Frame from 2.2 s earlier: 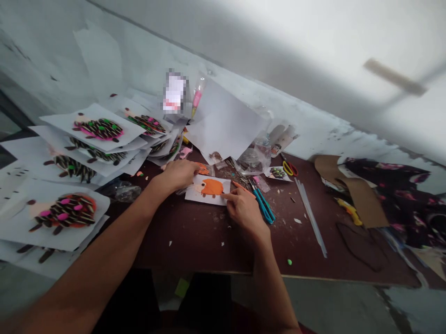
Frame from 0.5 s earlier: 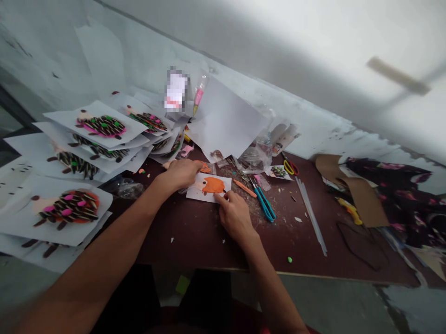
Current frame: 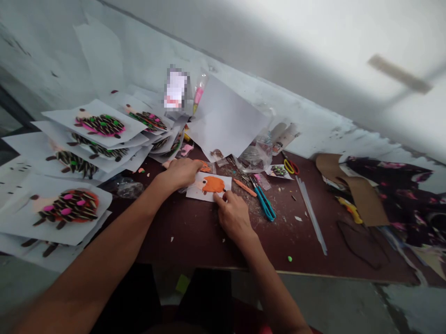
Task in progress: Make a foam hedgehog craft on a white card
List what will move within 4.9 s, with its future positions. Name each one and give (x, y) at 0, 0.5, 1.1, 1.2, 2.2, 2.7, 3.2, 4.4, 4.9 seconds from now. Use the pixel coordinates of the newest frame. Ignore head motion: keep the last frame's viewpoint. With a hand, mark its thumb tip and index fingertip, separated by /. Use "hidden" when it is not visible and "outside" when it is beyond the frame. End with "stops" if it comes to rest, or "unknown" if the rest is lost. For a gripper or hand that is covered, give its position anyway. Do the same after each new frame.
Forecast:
right hand: (220, 204)/(214, 195) (220, 205)/(213, 195) (222, 205)/(214, 193) (222, 205)/(214, 193) (221, 204)/(213, 195) (219, 204)/(210, 193) (205, 204)/(204, 194) stops

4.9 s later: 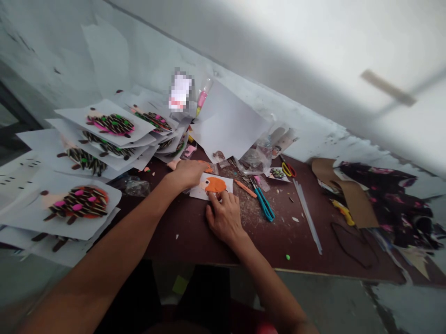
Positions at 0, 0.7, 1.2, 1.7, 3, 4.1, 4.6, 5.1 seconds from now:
small clear plastic bag of dark foam clay: hidden hidden hidden hidden hidden hidden (187, 187) (217, 164)
left hand: (199, 174)/(207, 168) (196, 175)/(204, 174) (196, 184)/(205, 173) (199, 193)/(207, 181) (199, 193)/(209, 179) (198, 193)/(209, 180) (210, 175)/(212, 171) (218, 166)/(220, 159)
right hand: (208, 205)/(208, 192) (210, 204)/(207, 192) (210, 204)/(207, 191) (210, 204)/(208, 191) (221, 207)/(215, 195) (224, 206)/(216, 194) (235, 193)/(229, 190) (218, 168)/(217, 170)

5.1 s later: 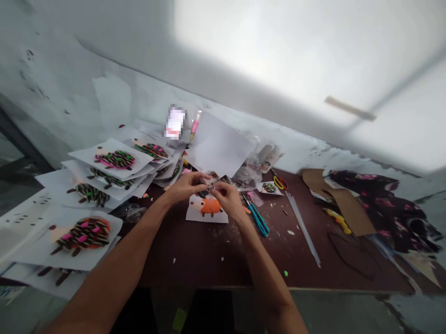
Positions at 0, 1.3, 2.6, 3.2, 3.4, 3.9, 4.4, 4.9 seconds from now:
small clear plastic bag of dark foam clay: (209, 185) (205, 178) (196, 163) stops
left hand: (209, 186)/(211, 180) (193, 180)/(198, 181) (189, 189)/(193, 193) (189, 192)/(192, 194) (189, 191)/(191, 194) (187, 185)/(194, 184) (193, 189)/(198, 192) (194, 188)/(199, 191)
right hand: (210, 188)/(210, 190) (213, 175)/(214, 173) (223, 195)/(218, 194) (224, 197)/(218, 197) (223, 198)/(218, 198) (222, 193)/(217, 193) (225, 195)/(215, 194) (216, 197)/(205, 193)

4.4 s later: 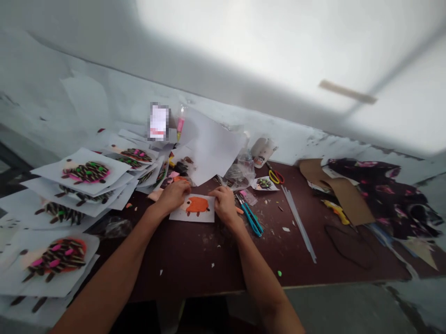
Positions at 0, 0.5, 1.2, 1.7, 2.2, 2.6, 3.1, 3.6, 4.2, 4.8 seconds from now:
left hand: (183, 192)/(189, 195) (184, 192)/(190, 195) (183, 192)/(190, 195) (183, 192)/(190, 195) (183, 192)/(190, 194) (182, 192)/(189, 193) (183, 192)/(189, 194) (183, 192)/(190, 193) (183, 192)/(190, 194) (192, 187)/(196, 186)
right hand: (216, 197)/(206, 196) (207, 199)/(195, 195) (205, 200)/(196, 197) (202, 200)/(194, 196) (209, 201)/(198, 197) (209, 201)/(199, 198) (224, 196)/(218, 189) (225, 192)/(222, 191) (225, 192)/(224, 192) (215, 187)/(213, 187)

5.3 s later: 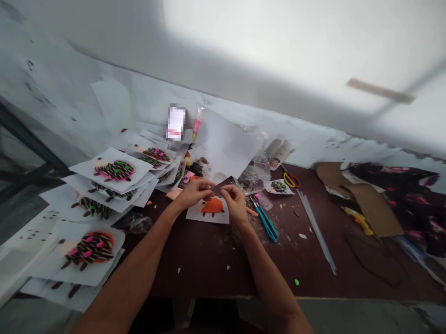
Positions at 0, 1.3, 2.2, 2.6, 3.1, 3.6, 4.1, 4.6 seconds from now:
thin brown foam strip: (217, 189) (214, 194) (209, 195) (206, 194) (205, 194) (205, 193) (205, 193) (210, 190)
left hand: (215, 193)/(215, 188) (214, 197)/(212, 199) (198, 192)/(202, 194) (198, 192)/(203, 193) (198, 192)/(203, 193) (198, 192)/(203, 193) (199, 191)/(203, 192) (207, 179)/(211, 177)
right hand: (221, 190)/(221, 190) (216, 196)/(213, 197) (215, 198)/(209, 198) (210, 196)/(203, 198) (211, 197)/(204, 198) (207, 197)/(203, 199) (208, 198)/(203, 198) (212, 192)/(208, 193)

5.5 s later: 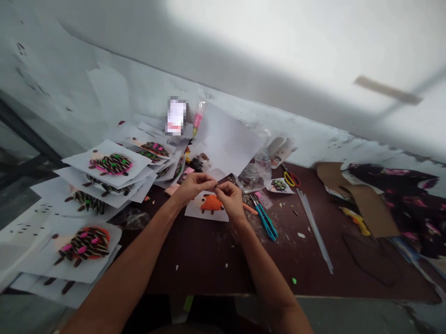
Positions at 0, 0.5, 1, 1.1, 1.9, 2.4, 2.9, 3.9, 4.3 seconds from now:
thin brown foam strip: (216, 186) (213, 193) (207, 195) stops
left hand: (217, 182)/(215, 183) (204, 182)/(208, 183) (196, 187)/(206, 187) (197, 187)/(206, 187) (197, 187)/(206, 190) stops
right hand: (214, 187)/(217, 191) (216, 193)/(212, 194) (212, 196)/(206, 197) (212, 196)/(206, 196) (209, 197)/(204, 196) (209, 196)/(204, 196) (210, 196)/(205, 194) (208, 197)/(204, 195) (220, 191)/(215, 191)

